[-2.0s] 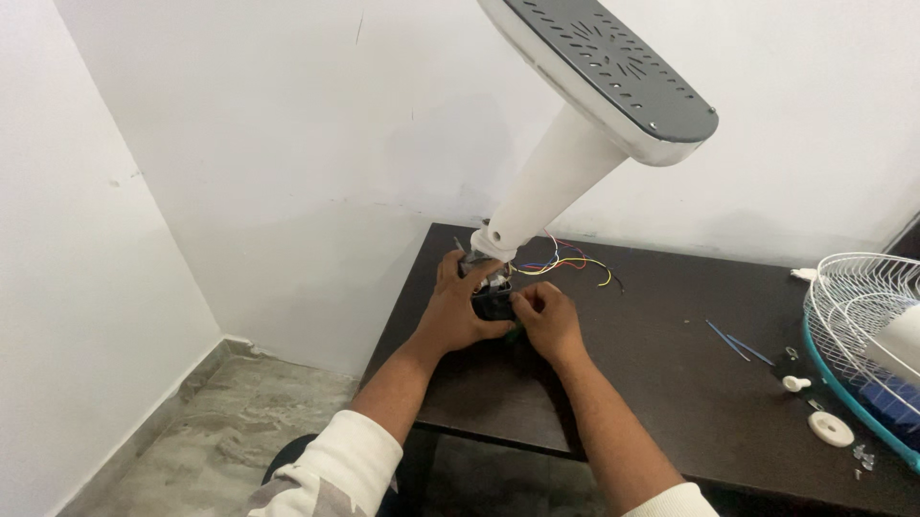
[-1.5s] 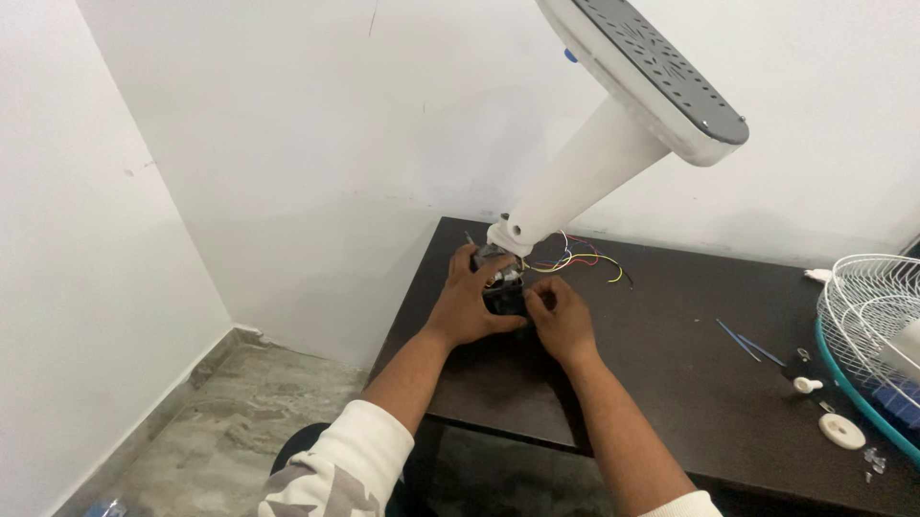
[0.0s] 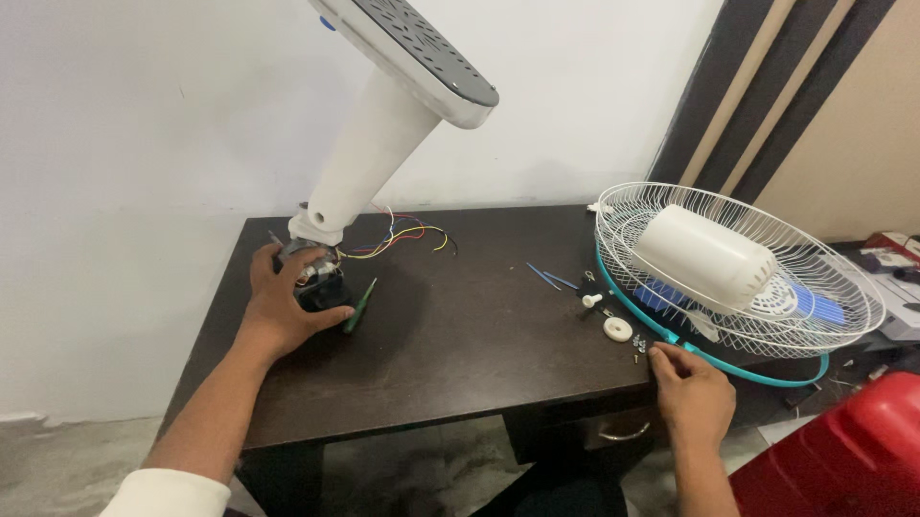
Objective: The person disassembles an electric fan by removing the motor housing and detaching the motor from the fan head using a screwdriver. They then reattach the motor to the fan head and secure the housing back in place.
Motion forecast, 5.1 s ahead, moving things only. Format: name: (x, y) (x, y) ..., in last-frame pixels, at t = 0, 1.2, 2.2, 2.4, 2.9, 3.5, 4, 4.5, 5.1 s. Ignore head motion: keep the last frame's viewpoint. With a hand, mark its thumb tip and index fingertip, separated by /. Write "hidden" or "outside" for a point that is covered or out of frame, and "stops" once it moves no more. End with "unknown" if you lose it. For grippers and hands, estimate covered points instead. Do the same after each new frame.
small metal screw: (650, 346) (636, 358) (649, 354) (649, 353) (653, 353) (649, 351) hidden hidden hidden
right hand: (655, 351)/(662, 347) (631, 366)/(641, 367) (652, 363)/(657, 356) (652, 363)/(664, 352) (653, 362)/(660, 359) (655, 352)/(661, 354) (372, 302)/(388, 268) (324, 325)/(339, 252) (335, 313)/(341, 276)

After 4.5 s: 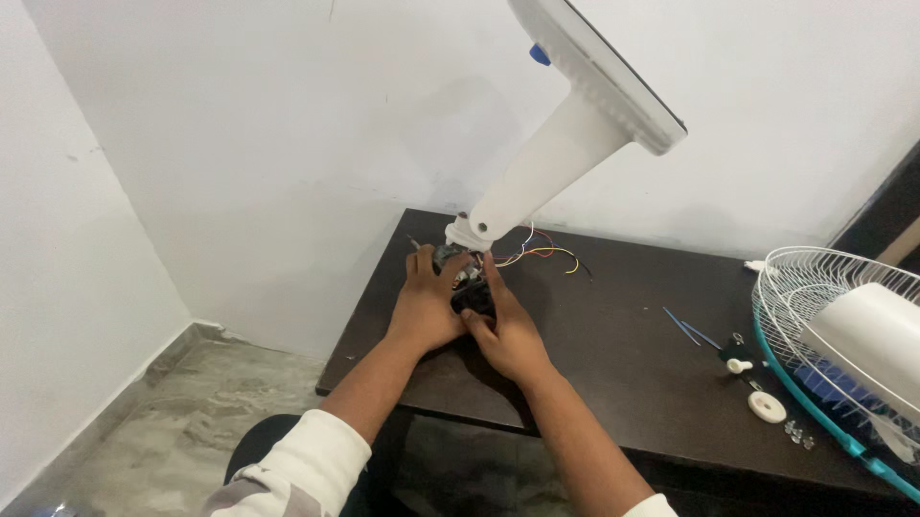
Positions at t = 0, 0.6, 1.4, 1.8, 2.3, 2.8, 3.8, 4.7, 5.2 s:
white fan stand with motor: (555, 155) (544, 142) (521, 134) (527, 131) (527, 130) (492, 177) (531, 132) (529, 128) (523, 131)
black plastic gear housing: (474, 297) (479, 300) (525, 298) (614, 312) (650, 352) stops
left hand: (471, 316)/(465, 256) (477, 322)/(461, 256) (471, 311)/(462, 255) (470, 309)/(464, 256) (474, 302)/(468, 250) (469, 296)/(463, 247) (471, 300)/(466, 251) (467, 303)/(461, 252) (464, 305)/(460, 255)
right hand: (467, 317)/(493, 253) (477, 309)/(489, 276) (527, 300)/(528, 280) (610, 311)/(631, 300) (661, 344)/(705, 331) outside outside/(466, 510) outside unknown

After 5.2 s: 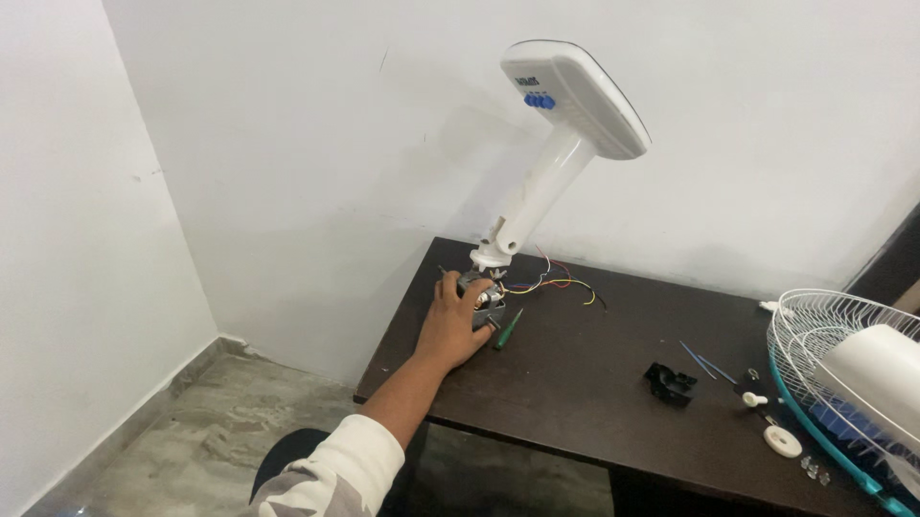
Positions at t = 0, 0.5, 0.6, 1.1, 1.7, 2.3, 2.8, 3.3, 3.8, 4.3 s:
white fan stand with motor: (552, 169) (552, 167) (553, 173) (545, 171) (549, 178) (543, 176) (541, 175) (536, 174) (546, 181) (554, 195)
left hand: (488, 330)/(487, 282) (488, 330)/(486, 281) (488, 333)/(486, 284) (487, 330)/(461, 273) (491, 331)/(466, 275) (491, 332)/(465, 277) (495, 334)/(467, 277) (492, 334)/(468, 277) (495, 342)/(467, 281) (493, 345)/(474, 282)

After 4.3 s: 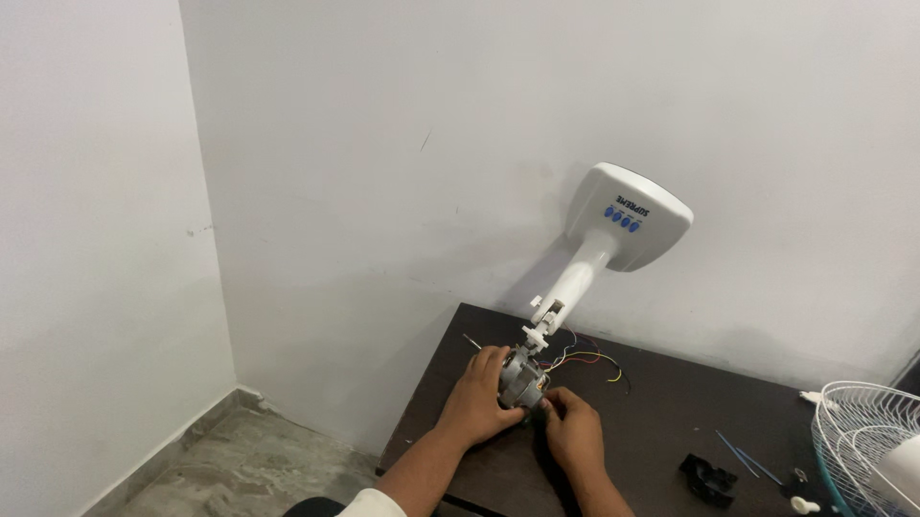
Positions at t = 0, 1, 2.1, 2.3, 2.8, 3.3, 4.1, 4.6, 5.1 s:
white fan stand with motor: (586, 267) (588, 277) (594, 281) (592, 284) (595, 284) (593, 290) (600, 292) (605, 296) (606, 298)
left hand: (520, 413)/(504, 347) (520, 415)/(506, 349) (519, 418)/(512, 351) (518, 418)/(513, 352) (519, 416)/(515, 351) (517, 418)/(517, 354) (520, 417)/(529, 357) stops
right hand: (545, 401)/(545, 398) (541, 404)/(543, 399) (547, 399)/(545, 397) (551, 388)/(545, 397) (541, 384)/(544, 403) stops

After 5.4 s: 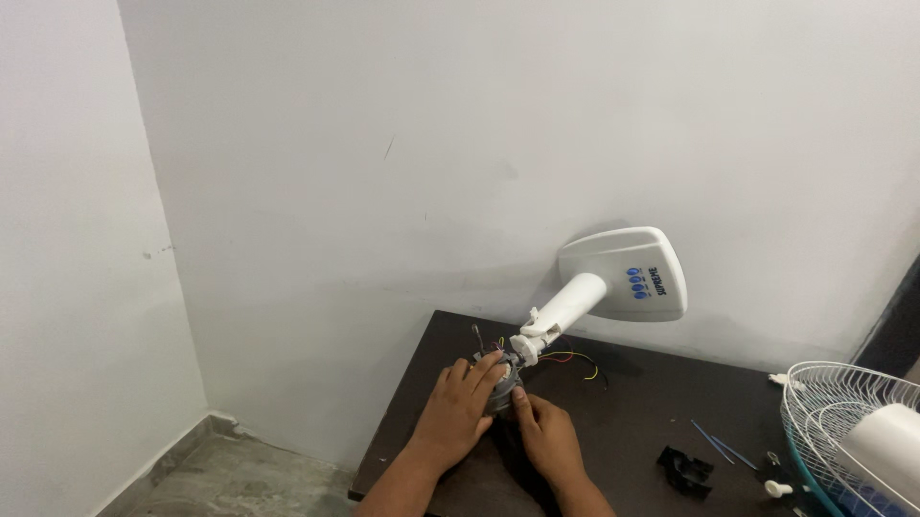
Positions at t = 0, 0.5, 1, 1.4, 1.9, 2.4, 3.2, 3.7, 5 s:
white fan stand with motor: (575, 300) (576, 307) (592, 346) (590, 342) (588, 338) (607, 347) (597, 347) (586, 344) (585, 353)
green screwdriver: hidden hidden hidden hidden hidden (527, 413) (519, 413) (514, 414) (564, 394)
left hand: (490, 422)/(503, 368) (487, 417)/(502, 366) (486, 418)/(497, 369) (484, 414)/(488, 358) (483, 412)/(486, 356) (476, 413)/(498, 370) (492, 416)/(485, 355) (482, 373)/(475, 347) (547, 364)/(536, 356)
right hand: (519, 388)/(517, 416) (515, 392)/(515, 414) (513, 396)/(514, 416) (521, 406)/(512, 411) (518, 404)/(514, 411) (559, 383)/(581, 372) (531, 394)/(556, 363) (531, 393)/(532, 390) (548, 404)/(555, 371)

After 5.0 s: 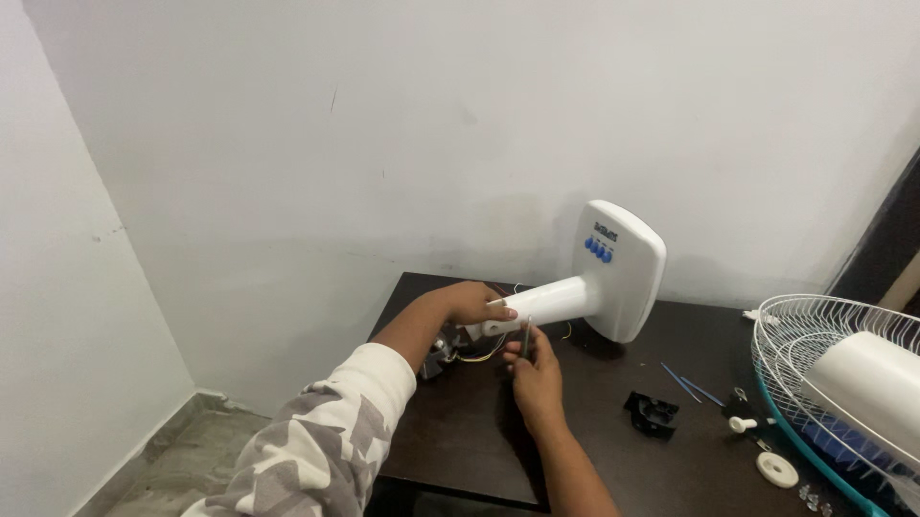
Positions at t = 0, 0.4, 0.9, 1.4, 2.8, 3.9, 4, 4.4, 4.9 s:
white fan stand with motor: (555, 300) (547, 291) (544, 294) (547, 300) (569, 294) (523, 274) stops
left hand: (515, 314)/(507, 308) (511, 304)/(499, 312) (503, 292)/(486, 318) (501, 303)/(500, 313) (514, 313)/(527, 303) (522, 311)/(504, 297) (522, 311)/(500, 298) (516, 311)/(501, 310) (494, 305)/(502, 291)
right hand: (517, 353)/(524, 320) (513, 337)/(523, 330) (525, 336)/(530, 331) (529, 332)/(534, 317) (506, 332)/(524, 326) (515, 324)/(519, 308) (516, 325)/(521, 310) (513, 330)/(517, 315) (539, 324)/(527, 315)

